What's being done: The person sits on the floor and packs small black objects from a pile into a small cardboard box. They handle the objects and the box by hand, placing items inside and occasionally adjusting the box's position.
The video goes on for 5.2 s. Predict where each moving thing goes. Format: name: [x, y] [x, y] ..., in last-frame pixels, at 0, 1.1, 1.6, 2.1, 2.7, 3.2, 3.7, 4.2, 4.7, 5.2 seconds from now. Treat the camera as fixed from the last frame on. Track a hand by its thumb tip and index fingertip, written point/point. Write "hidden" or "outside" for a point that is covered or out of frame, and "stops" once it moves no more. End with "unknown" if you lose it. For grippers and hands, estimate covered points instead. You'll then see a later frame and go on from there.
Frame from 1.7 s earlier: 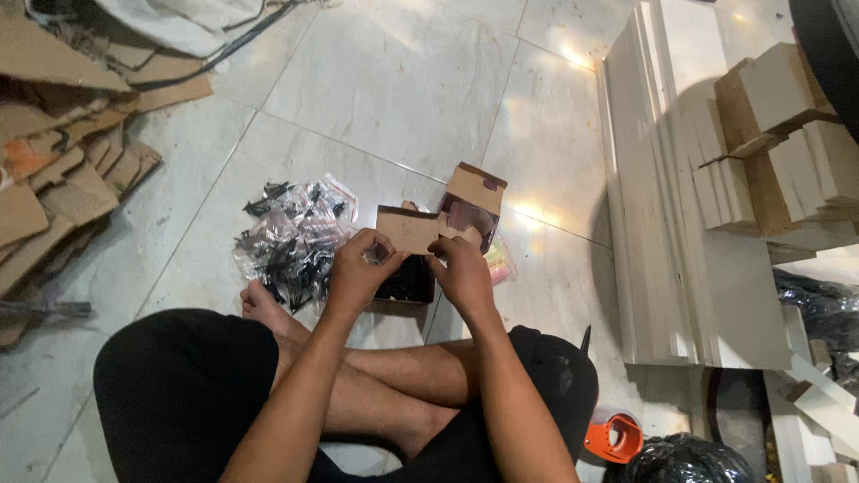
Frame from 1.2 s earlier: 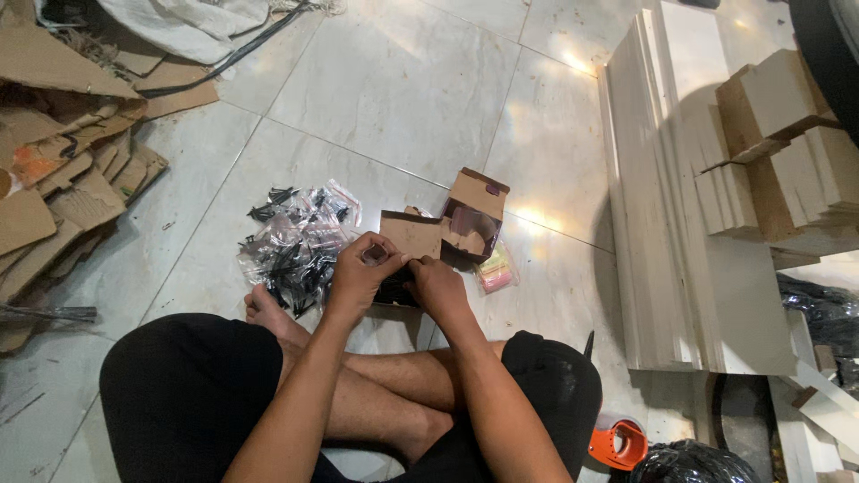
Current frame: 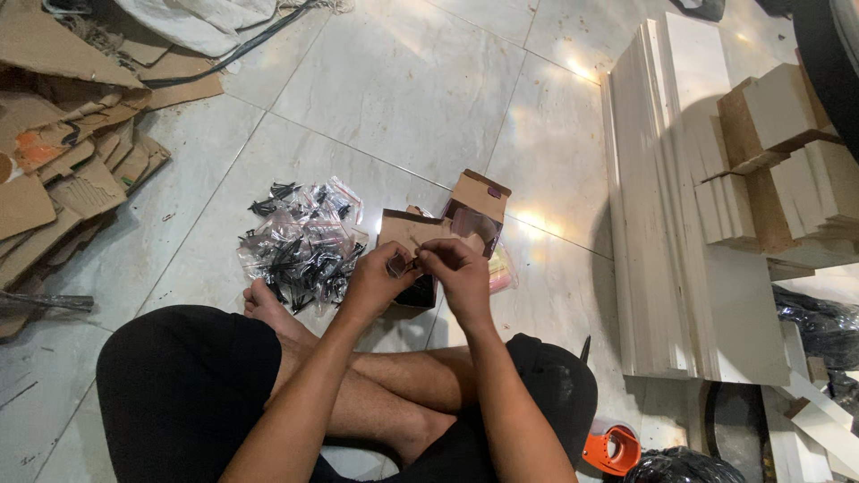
small clear zip bag of black screws: [397, 266] [392, 258] [380, 253] [379, 253] [392, 262] [402, 269] [397, 263] [380, 254] [395, 284] [399, 302]
left hand: [420, 273]/[412, 263] [415, 266]/[407, 255] [405, 254]/[396, 246] [403, 253]/[392, 249] [415, 268]/[406, 262] [421, 273]/[413, 263] [412, 266]/[411, 260] [403, 255]/[394, 253] [388, 235]/[423, 267] [424, 258]/[428, 296]
right hand: [421, 254]/[426, 244] [422, 246]/[419, 241] [407, 284]/[400, 272] [409, 286]/[412, 277] [444, 242]/[443, 237] [416, 254]/[417, 248] [404, 258]/[404, 250] [429, 249]/[423, 243] [414, 255]/[413, 241] [406, 271]/[408, 268]

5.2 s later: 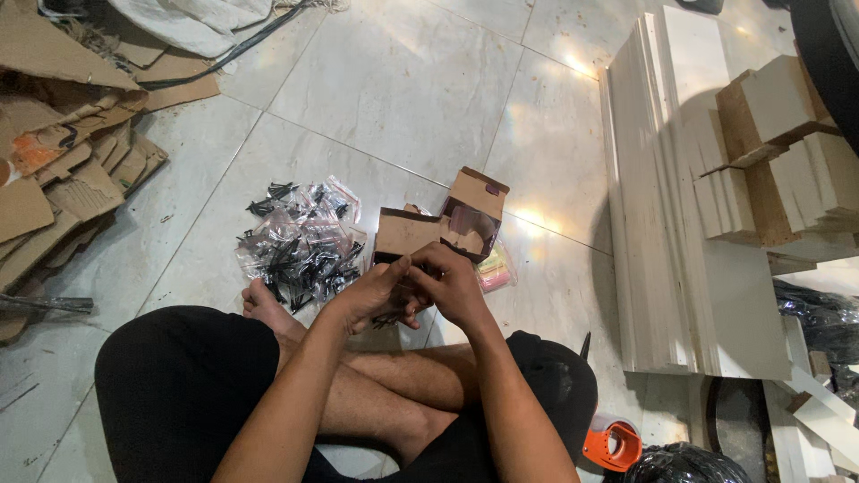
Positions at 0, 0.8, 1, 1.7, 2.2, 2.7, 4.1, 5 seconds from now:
small clear zip bag of black screws: [396, 301] [396, 286] [398, 289] [395, 297] [397, 293] [408, 280] [409, 272] [407, 256]
left hand: [420, 257]/[425, 294] [405, 240]/[427, 281] [411, 247]/[426, 287] [419, 250]/[417, 298] [419, 253]/[420, 292] [422, 274]/[427, 270] [404, 248]/[430, 267] [407, 251]/[404, 245]
right hand: [403, 270]/[405, 267] [424, 248]/[424, 244] [414, 255]/[412, 250] [409, 286]/[405, 277] [404, 274]/[406, 263] [404, 275]/[403, 258] [430, 250]/[432, 251] [435, 257]/[426, 248]

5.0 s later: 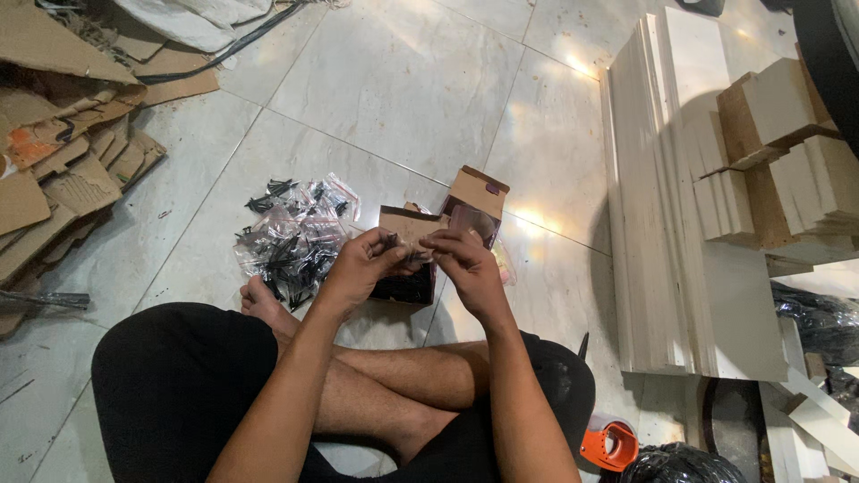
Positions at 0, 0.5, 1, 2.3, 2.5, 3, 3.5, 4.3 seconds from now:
left hand: [406, 248]/[404, 242] [394, 238]/[399, 233] [393, 240]/[400, 229] [403, 250]/[396, 238] [406, 253]/[401, 235] [402, 241]/[399, 231] [402, 243]/[401, 229] [397, 236]/[404, 222]
right hand: [434, 255]/[426, 245] [419, 259]/[423, 248] [418, 253]/[423, 242] [434, 244]/[436, 239] [439, 240]/[440, 235] [441, 242]/[441, 233] [430, 257]/[429, 246] [451, 240]/[455, 227]

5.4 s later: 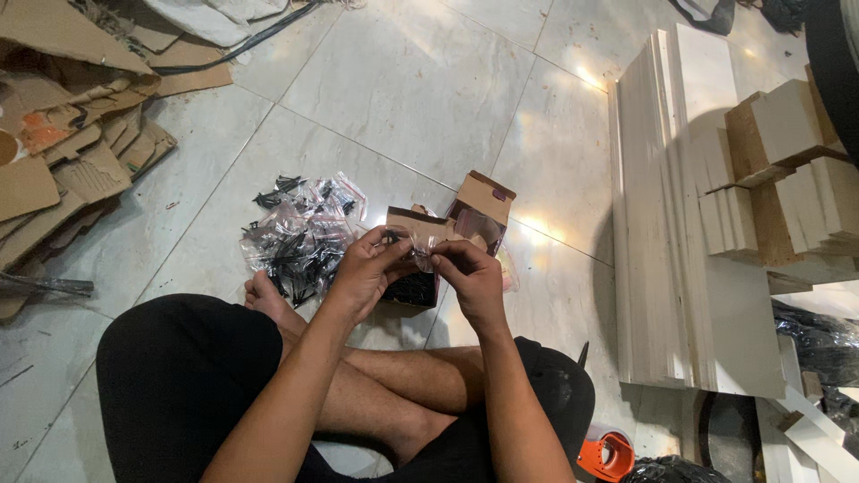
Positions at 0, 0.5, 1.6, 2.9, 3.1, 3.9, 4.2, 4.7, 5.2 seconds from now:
right hand: [428, 259]/[432, 248] [428, 264]/[433, 257] [439, 256]/[440, 252] [444, 244]/[443, 237] [443, 243]/[442, 237] [452, 241]/[451, 235] [439, 248]/[443, 235] [431, 255]/[434, 246] [434, 254]/[432, 251]

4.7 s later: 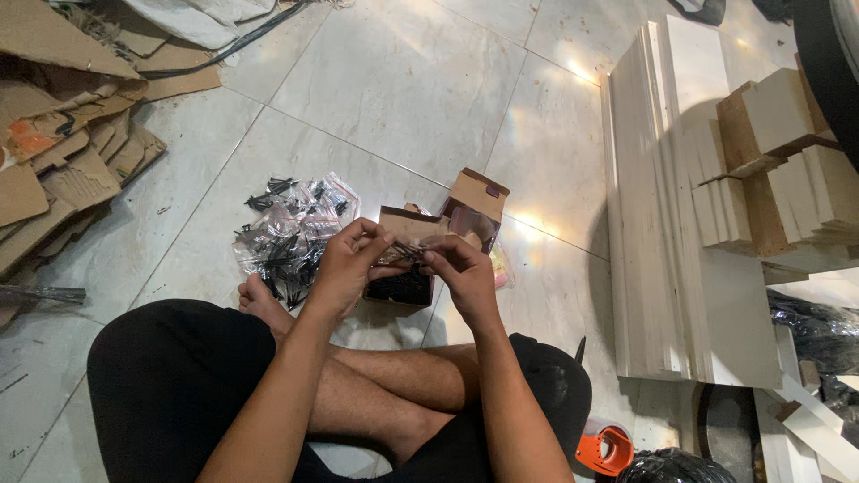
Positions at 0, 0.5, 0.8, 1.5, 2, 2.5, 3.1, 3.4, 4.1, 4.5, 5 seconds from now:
left hand: [395, 233]/[391, 233] [397, 243]/[403, 231] [405, 246]/[408, 244] [402, 242]/[397, 244] [415, 254]/[412, 237] [403, 245]/[404, 243] [404, 245]/[409, 244] [407, 249]/[413, 239] [401, 241]/[404, 245] [405, 242]/[405, 244] [408, 249]/[405, 252]
right hand: [424, 254]/[426, 244] [426, 252]/[425, 249] [435, 250]/[430, 247] [428, 251]/[429, 247] [432, 248]/[431, 238] [423, 250]/[424, 232] [414, 259]/[414, 254] [425, 247]/[425, 241] [427, 243]/[425, 241] [418, 245]/[416, 245] [411, 248]/[407, 251]

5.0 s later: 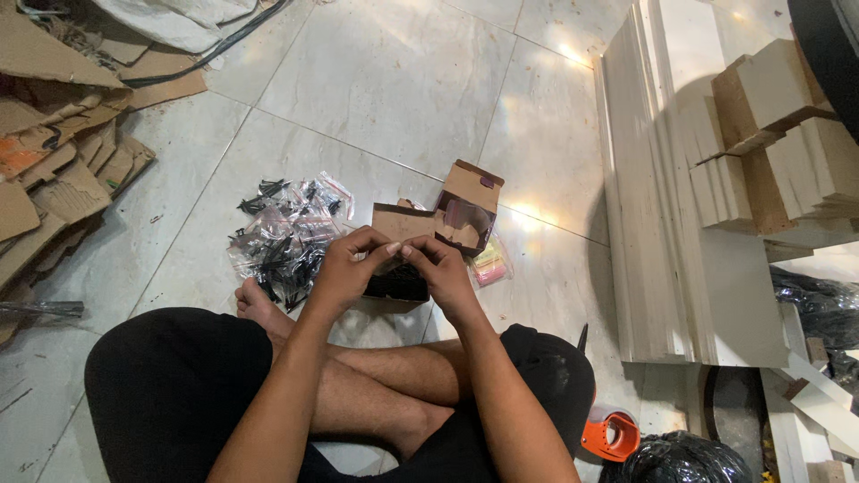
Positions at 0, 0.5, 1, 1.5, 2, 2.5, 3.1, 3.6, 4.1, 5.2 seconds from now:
small clear zip bag of black screws: [396, 263] [393, 261] [373, 262] [369, 260] [380, 257] [380, 269] [389, 273] [377, 269] [353, 269] hidden
left hand: [399, 246]/[396, 249] [392, 244]/[391, 243] [369, 237]/[376, 240] [364, 247]/[368, 247] [379, 243]/[383, 248] [376, 234]/[377, 236] [381, 252]/[396, 253] [374, 245]/[389, 245] [345, 242]/[365, 242] [376, 222]/[378, 212]
right hand: [402, 245]/[398, 248] [401, 248]/[401, 248] [392, 243]/[388, 242] [385, 247]/[383, 249] [399, 242]/[400, 246] [401, 245]/[399, 243] [404, 260]/[407, 254] [398, 278]/[400, 264] [562, 278]/[583, 264] [496, 205]/[497, 203]

